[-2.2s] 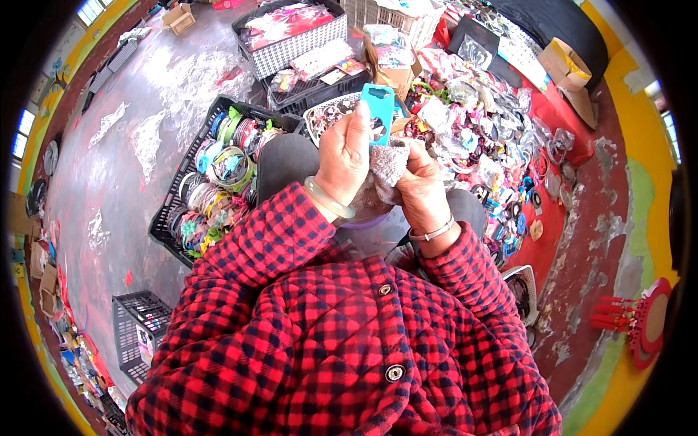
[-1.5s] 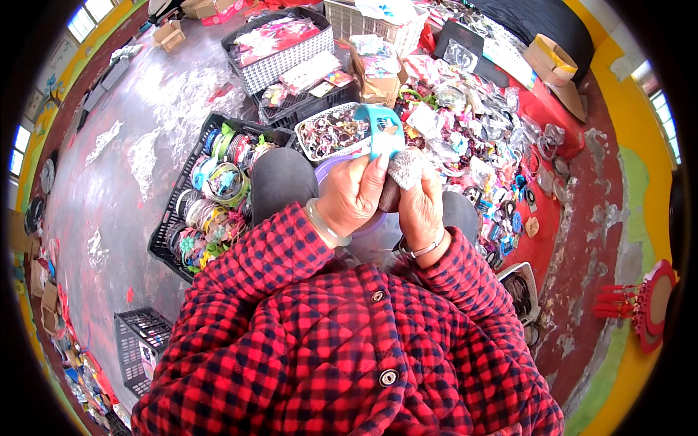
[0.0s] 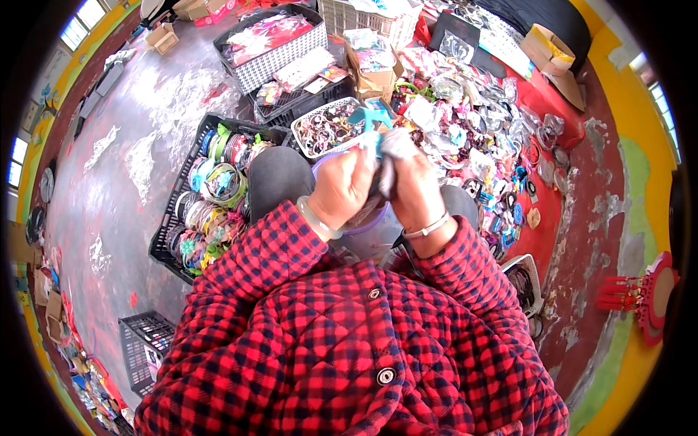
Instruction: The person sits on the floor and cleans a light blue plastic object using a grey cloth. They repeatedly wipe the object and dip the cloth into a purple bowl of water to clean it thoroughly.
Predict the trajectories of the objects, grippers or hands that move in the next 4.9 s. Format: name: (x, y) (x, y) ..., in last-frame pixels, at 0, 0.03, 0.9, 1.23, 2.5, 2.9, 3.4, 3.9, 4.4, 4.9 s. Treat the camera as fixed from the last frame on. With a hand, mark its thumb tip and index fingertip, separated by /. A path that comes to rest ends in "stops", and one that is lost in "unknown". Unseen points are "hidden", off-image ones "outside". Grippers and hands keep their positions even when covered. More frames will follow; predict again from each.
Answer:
light blue plastic headband with flower cutouts: (373, 120) (371, 120) (338, 116) (339, 118) (335, 114) (364, 110) (341, 119) (348, 120) (336, 123) (289, 104)
grey cloth: (392, 158) (388, 160) (354, 174) (385, 162) (420, 142) (391, 148) (413, 158) (371, 193) (364, 185) (399, 180)
left hand: (371, 148)/(370, 158) (365, 141)/(366, 153) (314, 86)/(326, 99) (377, 128)/(389, 129) (325, 96)/(359, 97) (367, 116)/(399, 114) (315, 88)/(352, 81) (334, 98)/(366, 94) (324, 102)/(332, 92) (274, 99)/(292, 89)
right hand: (390, 140)/(377, 143) (386, 146)/(374, 146) (367, 170)/(362, 140) (389, 150)/(384, 133) (436, 135)/(439, 118) (388, 140)/(383, 136) (439, 130)/(418, 120) (375, 165)/(365, 156) (384, 183)/(379, 179) (407, 166)/(383, 140)

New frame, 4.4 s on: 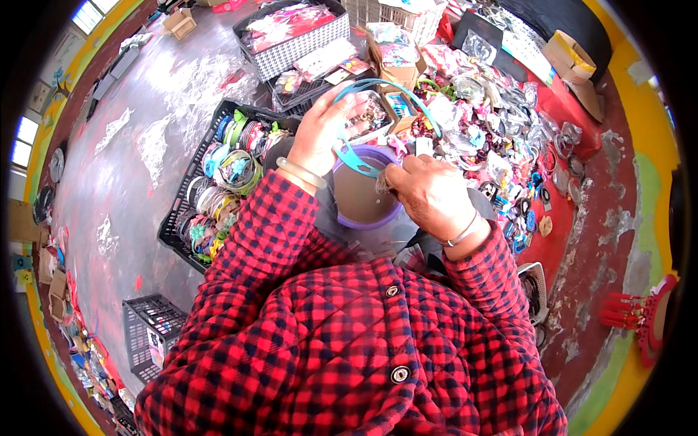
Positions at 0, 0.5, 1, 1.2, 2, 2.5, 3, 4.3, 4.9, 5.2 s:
light blue plastic headband with flower cutouts: (358, 118) (309, 95) (351, 110) (356, 117) (371, 128) (397, 158) (393, 168) (394, 130) (373, 132) (384, 131)
grey cloth: (384, 183) (420, 181) (418, 159) (444, 160) (423, 179) (423, 129) (404, 143) (373, 157) (401, 165) (371, 163)
left hand: (346, 95)/(354, 86) (294, 89)/(313, 80) (331, 99)/(359, 96) (339, 101)/(369, 102) (359, 125)/(374, 129) (392, 139)/(412, 143) (381, 133)/(405, 136) (361, 118)/(390, 125) (351, 107)/(386, 117) (363, 111)/(393, 124)
right hand: (404, 183)/(400, 178) (429, 167)/(407, 139) (430, 159)/(422, 116) (472, 135)/(466, 109) (421, 159)/(418, 147) (421, 134)/(427, 125) (404, 151)/(407, 138) (372, 180)/(373, 176) (402, 158)/(398, 146) (373, 179)/(371, 171)

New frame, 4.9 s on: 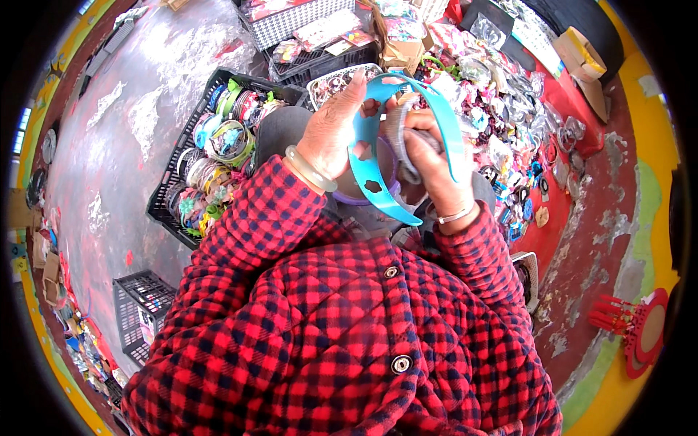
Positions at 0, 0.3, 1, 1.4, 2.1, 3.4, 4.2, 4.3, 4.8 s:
light blue plastic headband with flower cutouts: (377, 104) (389, 103) (392, 102) (416, 121) (363, 101) (365, 110) (416, 149) stops
grey cloth: (406, 142) (373, 138) (357, 181) (363, 192) (406, 182) (432, 182) (451, 96) (433, 106) (445, 100)
left hand: (354, 75)/(392, 89) (367, 80)/(400, 97) (365, 84)/(397, 90) (392, 109)/(413, 110) (320, 75)/(376, 74) (344, 88)/(375, 102) (411, 134)/(426, 139) (413, 145)/(423, 139) (408, 157)/(420, 150)
right hand: (408, 134)/(404, 121) (374, 155)/(372, 146) (360, 183)/(361, 174) (373, 208)/(370, 202) (414, 178)/(407, 161) (430, 138)/(432, 135) (458, 107)/(462, 99) (437, 120)/(437, 115) (452, 114)/(456, 105)

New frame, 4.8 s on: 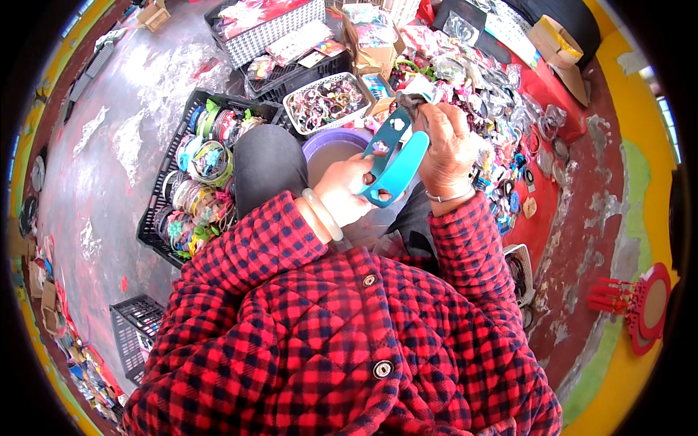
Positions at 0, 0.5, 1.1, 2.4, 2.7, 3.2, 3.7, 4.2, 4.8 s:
light blue plastic headband with flower cutouts: (387, 153) (383, 160) (314, 105) (183, 163) (191, 163) (206, 148) stops
grey cloth: (412, 104) (422, 104) (412, 182) (381, 186) (380, 188) (378, 197) (396, 167) (387, 139) (478, 196)
left hand: (381, 164)/(393, 156) (381, 156)/(393, 150) (303, 104)/(318, 107) (197, 176)/(199, 176) (205, 173)/(210, 173) (210, 177)/(220, 176) (333, 125)/(342, 117) (382, 146)/(384, 128) (363, 155)/(367, 159)
right hand: (421, 117)/(423, 107) (424, 115)/(427, 108) (396, 155)/(395, 151) (385, 147)/(377, 149) (378, 155)/(372, 160) (379, 162)/(370, 165) (415, 128)/(400, 127) (399, 132)/(395, 128) (485, 185)/(483, 182)

